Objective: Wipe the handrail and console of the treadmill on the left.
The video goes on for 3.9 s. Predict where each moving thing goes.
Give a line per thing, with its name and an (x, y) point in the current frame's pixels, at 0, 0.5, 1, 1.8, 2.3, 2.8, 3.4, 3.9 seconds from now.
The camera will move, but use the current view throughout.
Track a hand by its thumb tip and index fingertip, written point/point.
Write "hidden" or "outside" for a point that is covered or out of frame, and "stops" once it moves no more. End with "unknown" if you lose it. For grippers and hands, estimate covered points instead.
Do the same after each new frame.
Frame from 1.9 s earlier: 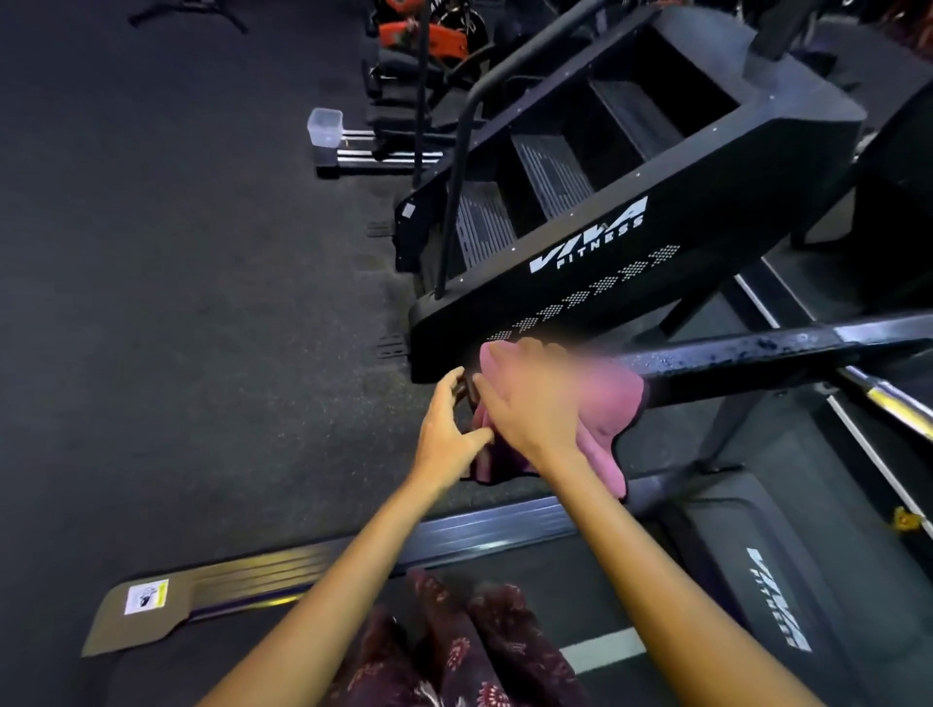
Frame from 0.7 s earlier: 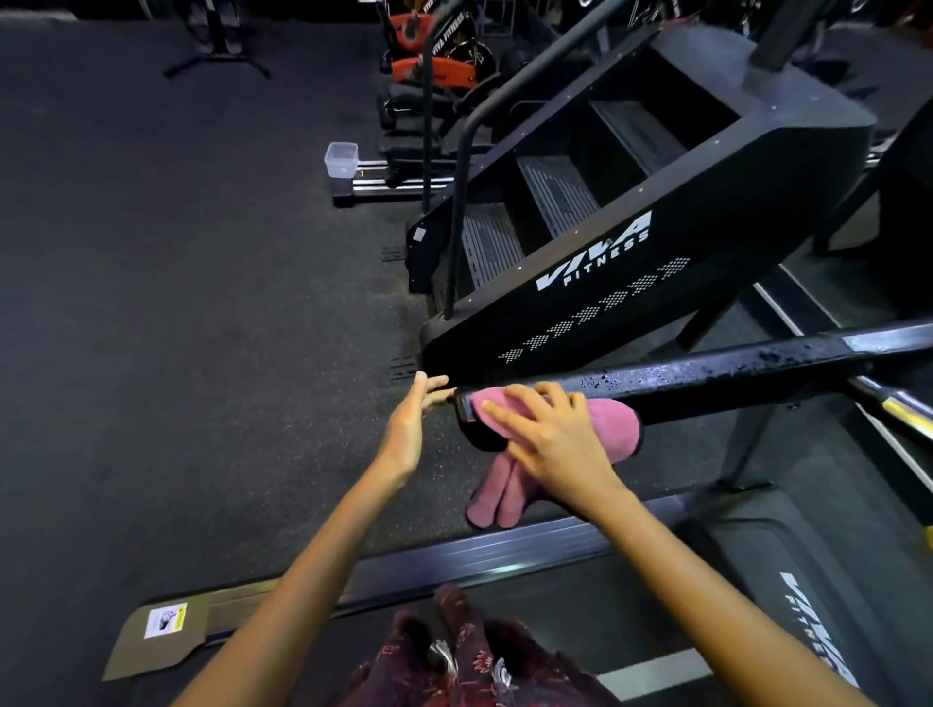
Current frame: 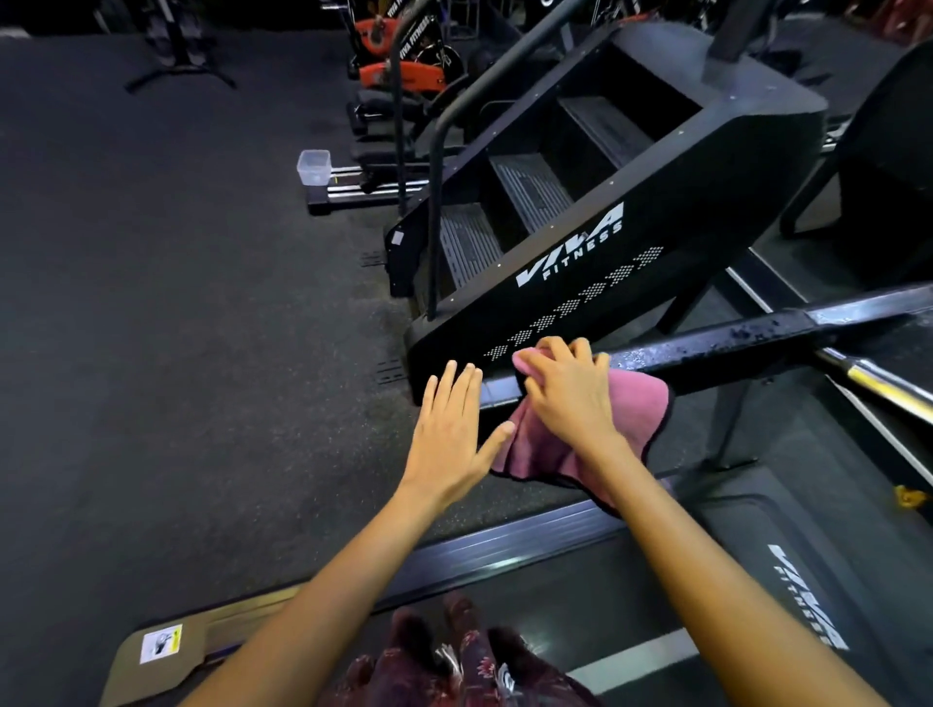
pink cleaning cloth: (586, 423) (566, 437) (580, 426) (621, 420) (578, 434) (545, 434) (473, 461) (448, 462)
left hand: (513, 420)/(476, 367) (512, 441)/(469, 391) (511, 437)/(478, 376) (530, 440)/(529, 361) (532, 444)/(543, 364) (539, 418)/(548, 364) (520, 390)/(540, 367) (517, 379)/(543, 365)
right hand: (527, 373)/(520, 357) (524, 391)/(516, 368) (543, 390)/(533, 369) (596, 358)/(590, 348) (584, 388)/(596, 360) (539, 402)/(569, 389) (505, 437)/(547, 429) (461, 437)/(512, 418)

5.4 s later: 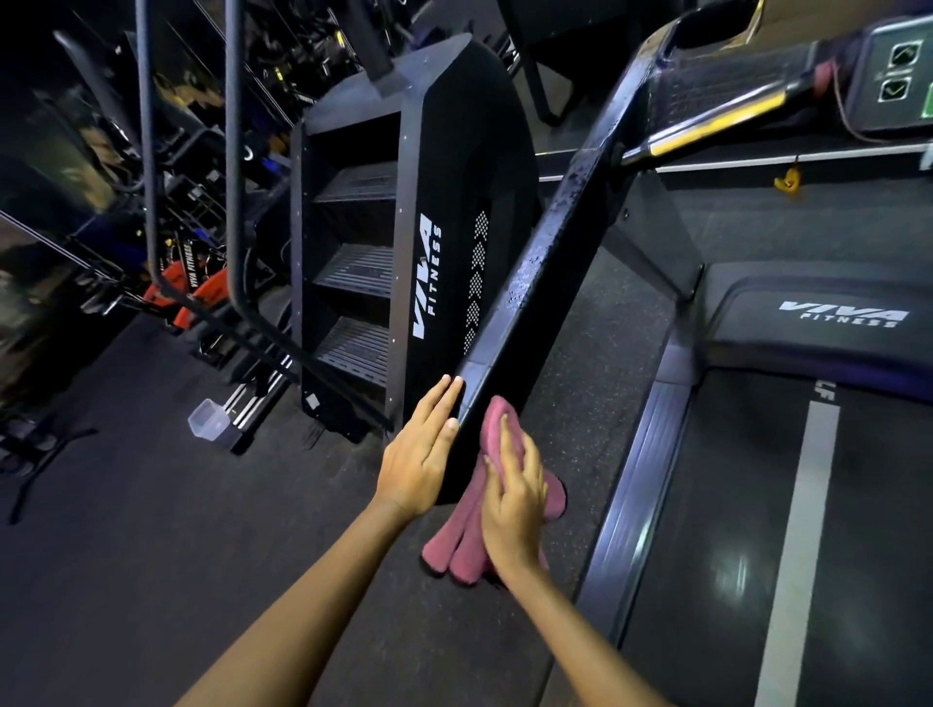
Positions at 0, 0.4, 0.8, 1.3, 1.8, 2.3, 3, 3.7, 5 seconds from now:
pink cleaning cloth: (488, 496) (496, 488) (517, 446) (517, 453) (522, 436) (538, 396) (607, 319) (613, 296) (620, 266)
left hand: (457, 421)/(465, 375) (457, 419)/(464, 373) (468, 428)/(470, 386) (476, 441)/(467, 392) (479, 442)/(470, 391) (488, 407)/(477, 373) (542, 407)/(493, 338) (545, 394)/(480, 335) (559, 333)/(522, 277)
right hand: (488, 458)/(507, 409) (487, 454)/(497, 406) (509, 405)/(515, 362) (507, 416)/(515, 372) (514, 397)/(530, 352) (536, 366)/(544, 318) (543, 310)/(506, 283) (561, 274)/(527, 267) (571, 231)/(541, 231)

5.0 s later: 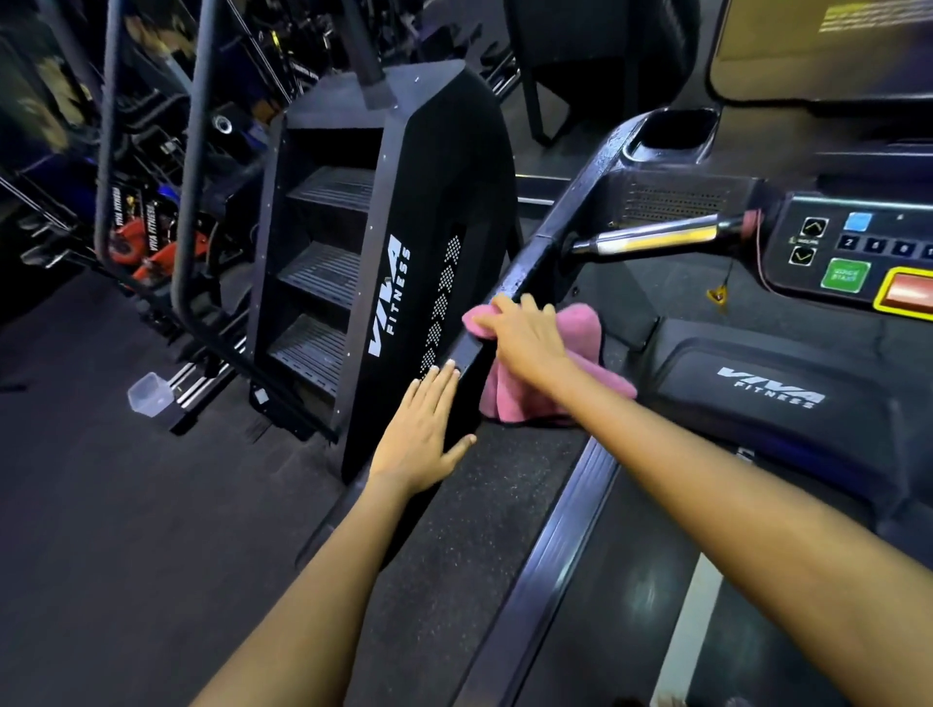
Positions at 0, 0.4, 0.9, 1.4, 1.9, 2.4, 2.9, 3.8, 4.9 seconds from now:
pink cleaning cloth: (547, 367) (537, 369) (511, 409) (498, 411) (499, 406) (510, 385) (510, 384) (511, 390) (527, 383)
left hand: (478, 430)/(453, 365) (473, 433)/(452, 367) (476, 437)/(455, 366) (481, 439)/(456, 366) (490, 433)/(456, 369) (496, 435)/(451, 374) (498, 440)/(456, 371) (529, 371)/(499, 332) (493, 358)/(500, 321)
right hand: (505, 328)/(480, 319) (517, 330)/(484, 317) (514, 373)/(523, 350) (501, 366)/(512, 340) (508, 364)/(523, 337) (518, 345)/(528, 317) (517, 342)/(524, 315) (516, 345)/(521, 319) (543, 339)/(543, 325)

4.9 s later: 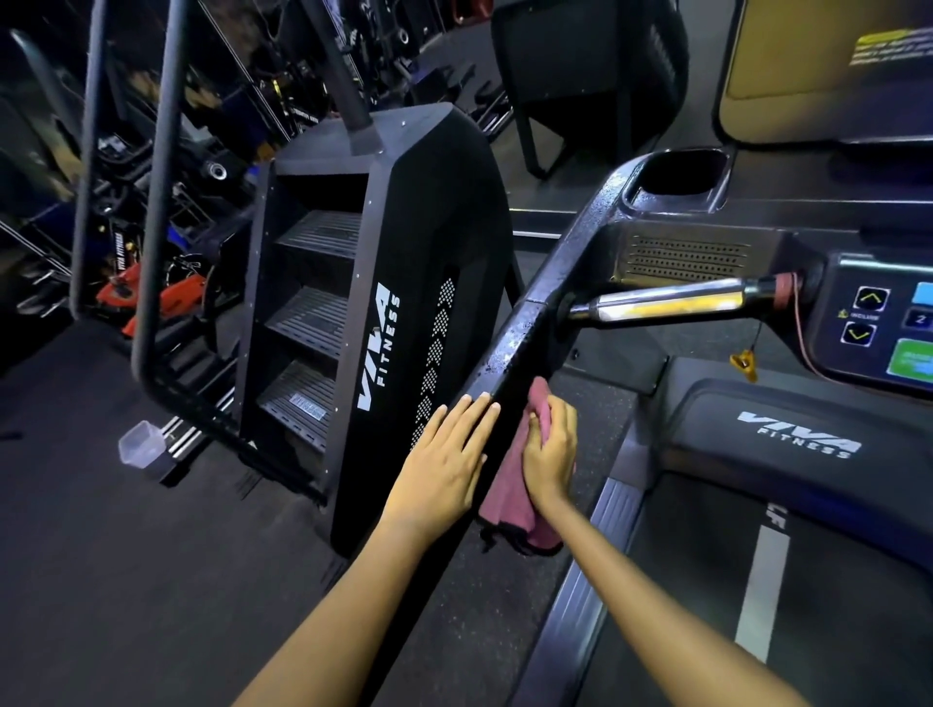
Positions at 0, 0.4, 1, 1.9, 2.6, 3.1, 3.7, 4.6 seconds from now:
pink cleaning cloth: (522, 474) (521, 454) (546, 438) (576, 400) (543, 442) (577, 378) (578, 365) (539, 427)
left hand: (477, 455)/(486, 407) (471, 455)/(486, 407) (470, 460)/(490, 406) (478, 460)/(462, 406) (476, 455)/(454, 398) (496, 468)/(464, 400) (494, 467)/(451, 404) (461, 575)/(389, 508)
right hand: (539, 420)/(539, 402) (531, 408)/(538, 376) (539, 381)/(536, 354) (512, 347)/(494, 343) (515, 397)/(492, 378) (547, 333)/(528, 332) (517, 317)/(506, 322) (460, 390)/(450, 387)

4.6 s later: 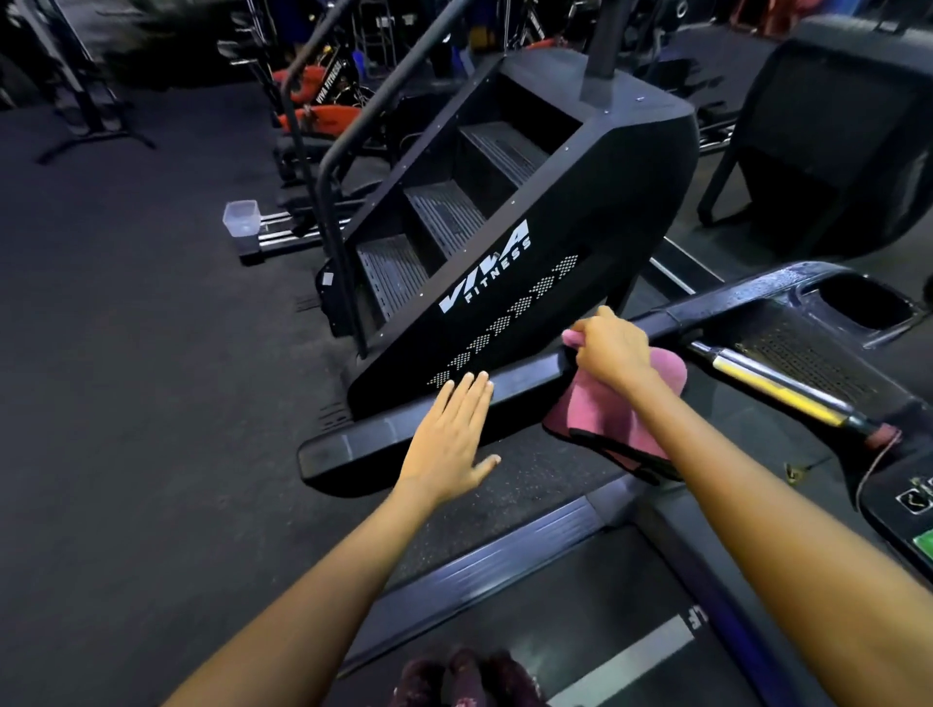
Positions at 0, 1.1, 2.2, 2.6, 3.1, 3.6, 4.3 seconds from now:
pink cleaning cloth: (615, 404) (537, 407) (544, 361) (559, 364) (561, 360) (537, 343) (489, 378)
left hand: (502, 455)/(484, 381) (432, 508)/(426, 430) (418, 432)/(398, 426) (420, 435)/(400, 432) (423, 431)/(390, 432) (408, 416)/(400, 427) (369, 428)/(323, 455)
right hand: (579, 340)/(569, 333) (456, 374)/(450, 372) (483, 358)/(467, 369) (501, 404)/(456, 388) (511, 360)/(467, 373) (495, 355)/(468, 376) (441, 388)/(416, 390)

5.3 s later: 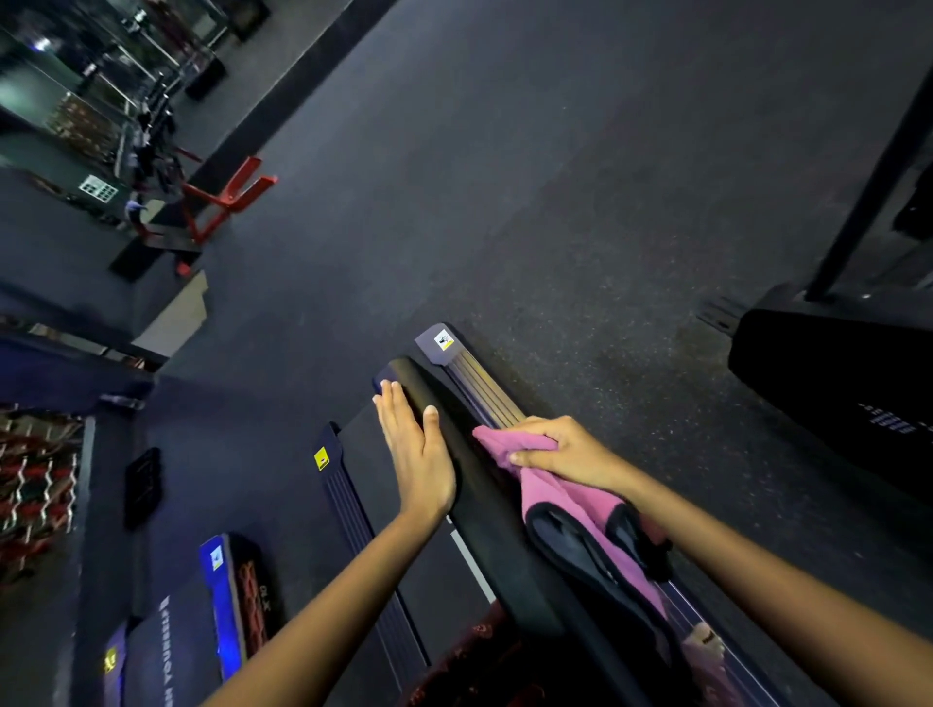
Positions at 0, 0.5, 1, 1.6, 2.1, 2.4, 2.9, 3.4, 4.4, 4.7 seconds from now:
pink cleaning cloth: (576, 513) (539, 469) (511, 444) (509, 441) (569, 510) (579, 531) (636, 595) (696, 695) outside outside
left hand: (423, 406)/(389, 378) (432, 403)/(390, 372) (460, 392)/(392, 370) (451, 391)/(393, 369) (437, 391)/(391, 372) (434, 391)/(390, 374) (439, 396)/(392, 375) (461, 404)/(403, 371) (470, 427)/(464, 372) (471, 427)/(458, 379)
right hand: (513, 459)/(500, 428) (482, 422)/(470, 396) (461, 398)/(447, 372) (463, 404)/(447, 375) (509, 465)/(489, 432) (516, 482)/(498, 448) (561, 542)/(522, 506) (605, 597)/(569, 568) (618, 666)/(576, 613) (514, 587)/(494, 539)

